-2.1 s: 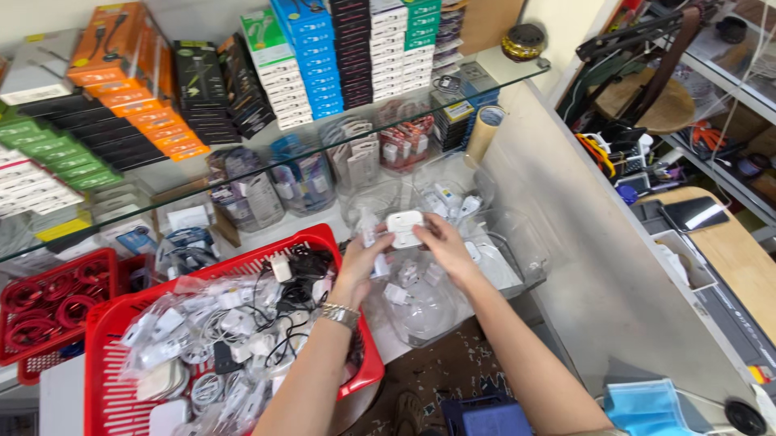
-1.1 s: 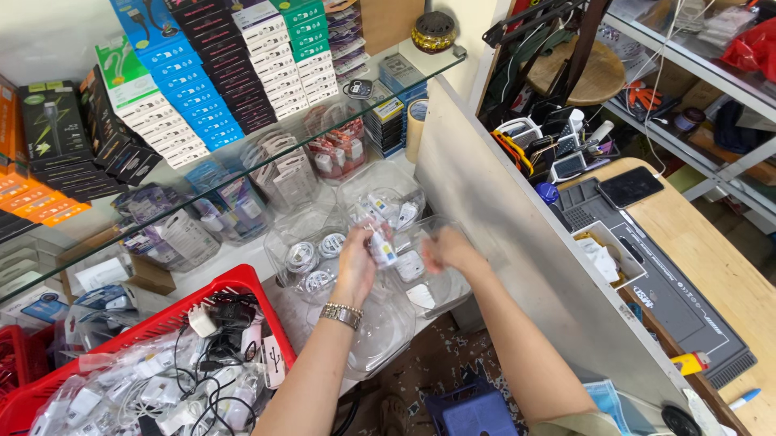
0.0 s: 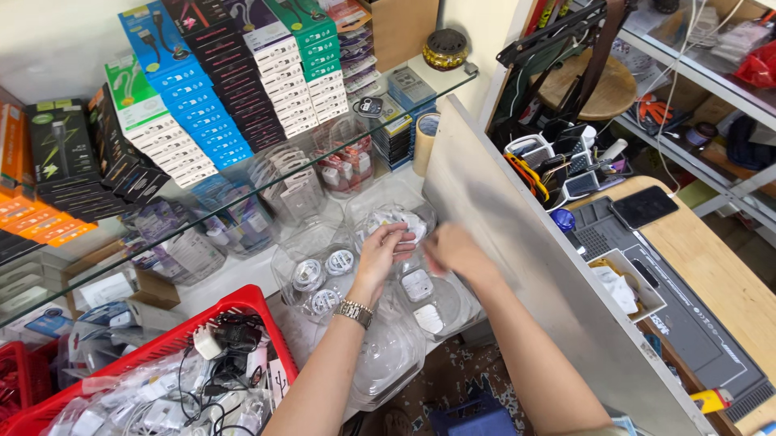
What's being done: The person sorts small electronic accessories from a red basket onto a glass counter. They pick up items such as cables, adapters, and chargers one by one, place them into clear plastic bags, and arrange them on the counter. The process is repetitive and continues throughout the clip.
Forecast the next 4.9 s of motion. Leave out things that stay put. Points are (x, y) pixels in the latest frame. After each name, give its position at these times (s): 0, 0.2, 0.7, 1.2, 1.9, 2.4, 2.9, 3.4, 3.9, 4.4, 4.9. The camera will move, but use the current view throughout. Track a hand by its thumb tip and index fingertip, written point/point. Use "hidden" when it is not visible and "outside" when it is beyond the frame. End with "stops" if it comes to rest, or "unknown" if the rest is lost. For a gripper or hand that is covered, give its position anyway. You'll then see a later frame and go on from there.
white square earphone case: (428, 319) (426, 320) (448, 290) (435, 271) stops
left hand: (397, 231)/(406, 226) (402, 236)/(411, 232) (400, 241)/(410, 237) (392, 245)/(402, 242) (361, 256)/(368, 249) (204, 333)/(209, 323) outside outside outside outside outside/(52, 435)
right hand: (428, 248)/(437, 261) (426, 312)/(435, 306) (447, 287)/(449, 284) (449, 279)/(450, 279) (379, 253)/(378, 250) (214, 329)/(212, 326) (138, 435)/outside outside/(172, 433) outside outside/(98, 405) (129, 415)/(129, 383)

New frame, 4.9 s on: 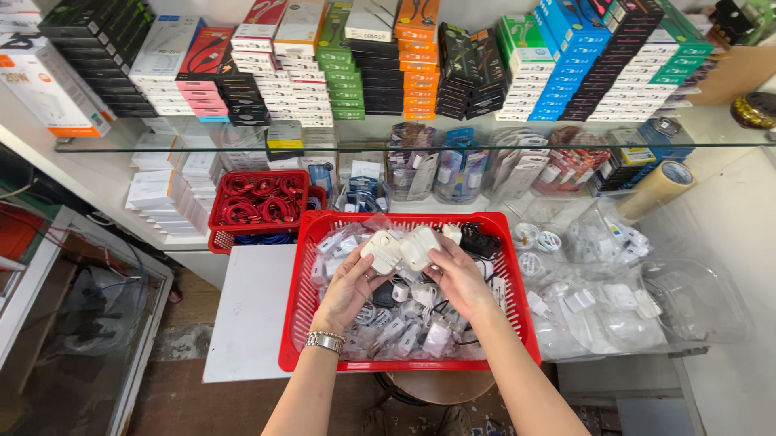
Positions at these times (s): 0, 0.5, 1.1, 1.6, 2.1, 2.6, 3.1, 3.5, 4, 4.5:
stack of white earphone cases: (400, 251) (478, 254) (666, 278) (645, 298) (622, 299) (656, 290) (646, 293) stops
left hand: (369, 255)/(377, 238) (479, 274)/(469, 237) (658, 284)/(638, 267) (638, 286)/(642, 291) (619, 281)/(615, 281) (646, 257)/(654, 259) (545, 241)/(557, 241) (461, 242)/(471, 240) (371, 252)/(377, 246) (321, 273)/(321, 267)
right hand: (433, 252)/(428, 234) (490, 268)/(485, 249) (689, 293)/(679, 278) (648, 301)/(642, 299) (645, 304)/(630, 300) (685, 274)/(669, 268) (580, 248)/(571, 242) (497, 247)/(488, 243) (425, 252)/(419, 248) (345, 275)/(341, 257)

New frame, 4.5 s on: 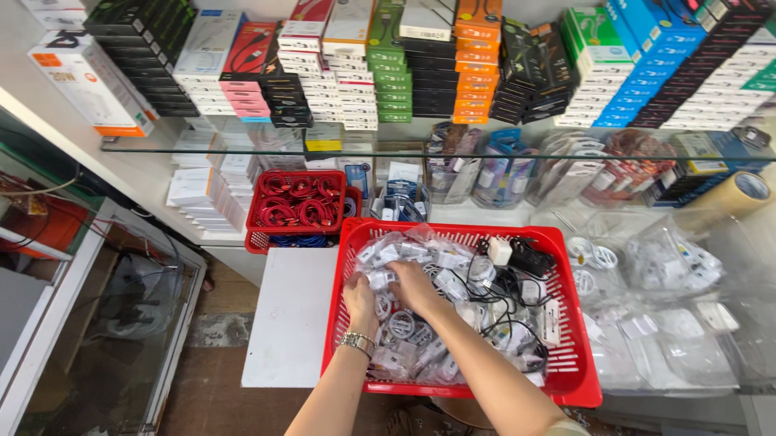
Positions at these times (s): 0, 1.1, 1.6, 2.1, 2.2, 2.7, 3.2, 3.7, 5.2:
white charger in clear bag: (377, 280) (417, 260) (453, 256) (518, 259) (530, 259) (644, 257) (687, 260) (680, 256) hidden
white charger in clear bag: hidden (454, 258) (499, 260) (541, 284) (557, 285) (644, 274) (710, 255) hidden hidden
left hand: (365, 278)/(363, 272) (418, 269)/(417, 258) (453, 263)/(446, 249) (520, 273)/(505, 249) (532, 274)/(520, 251) (619, 255)/(616, 252) (677, 272)/(678, 262) (660, 267)/(671, 266) (400, 299)/(401, 300)
right hand: (391, 286)/(388, 266) (460, 274)/(456, 248) (506, 270)/(478, 260) (535, 294)/(547, 267) (545, 295)/(562, 270) (657, 277)/(649, 262) (702, 270)/(697, 265) (703, 253)/(704, 245) (457, 300)/(454, 288)

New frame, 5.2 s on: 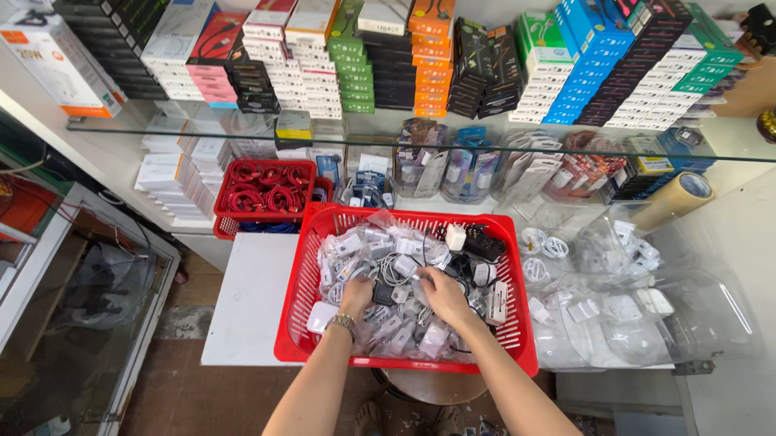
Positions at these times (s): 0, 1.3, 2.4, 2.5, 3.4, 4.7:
coiled white cable: hidden (405, 279) (570, 303) (574, 311) (558, 254) hidden
left hand: (371, 284)/(372, 286) (358, 289)/(347, 284) (565, 296)/(562, 284) (574, 297)/(570, 287) (565, 249)/(563, 249) (364, 301)/(361, 297)
right hand: (422, 282)/(420, 272) (406, 283)/(409, 273) (576, 307)/(575, 290) (584, 313)/(582, 298) (560, 263)/(554, 257) (409, 277)/(408, 272)

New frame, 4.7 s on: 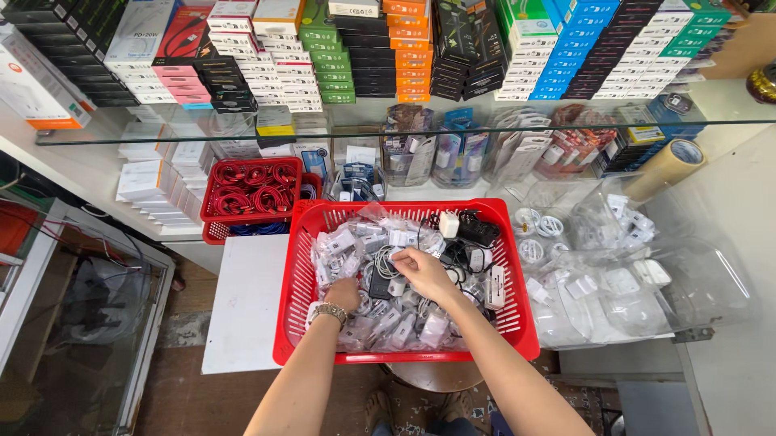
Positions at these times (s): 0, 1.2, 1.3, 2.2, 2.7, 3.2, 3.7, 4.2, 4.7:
coiled white cable: hidden (459, 236) (485, 234) (527, 218) hidden hidden hidden hidden hidden
left hand: (355, 292)/(351, 289) (444, 234)/(451, 226) (469, 229)/(477, 224) (517, 221)/(519, 216) (417, 233)/(416, 227) (350, 264)/(347, 262) (348, 262)/(347, 264) (351, 261)/(353, 248) (342, 251)/(335, 223)
right hand: (397, 266)/(395, 260) (464, 241)/(462, 219) (489, 241)/(488, 223) (534, 210)/(535, 205) (442, 232)/(438, 226) (409, 264)/(407, 254) (397, 258)/(397, 249) (383, 248)/(380, 259) (388, 255)/(387, 235)

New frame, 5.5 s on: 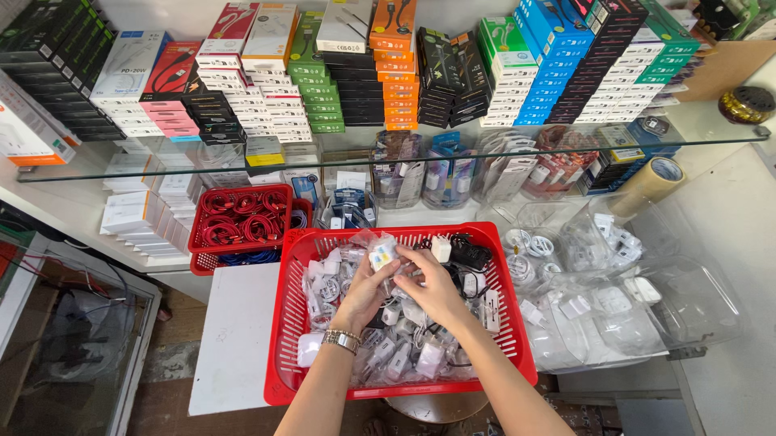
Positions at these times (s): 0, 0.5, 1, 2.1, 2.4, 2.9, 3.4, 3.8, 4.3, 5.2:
white charger in clear bag: (404, 269) (453, 256) (493, 262) (604, 234) hidden hidden hidden hidden hidden hidden
white charger in clear bag: (382, 254) (415, 264) (480, 262) (602, 247) hidden hidden hidden hidden hidden hidden
white charger in clear bag: hidden hidden hidden hidden hidden hidden hidden hidden (369, 274) (418, 264)
white charger in clear bag: hidden hidden hidden hidden hidden hidden (311, 268) (314, 268) (323, 262) (334, 270)
left hand: (392, 262)/(389, 244) (412, 257)/(429, 235) (474, 250)/(474, 235) (588, 243)/(587, 235) (558, 238)/(564, 232) (404, 254)/(410, 249) (321, 299)/(306, 278) (326, 298)/(302, 262) (330, 276)/(331, 268) (336, 275)/(334, 260)
right hand: (398, 279)/(397, 254) (461, 264)/(446, 253) (504, 268)/(490, 252) (616, 237)/(607, 231) (580, 240)/(580, 227) (439, 268)/(435, 256) (365, 299)/(360, 291) (364, 300)/(360, 292) (377, 273)/(366, 272) (418, 246)/(393, 253)

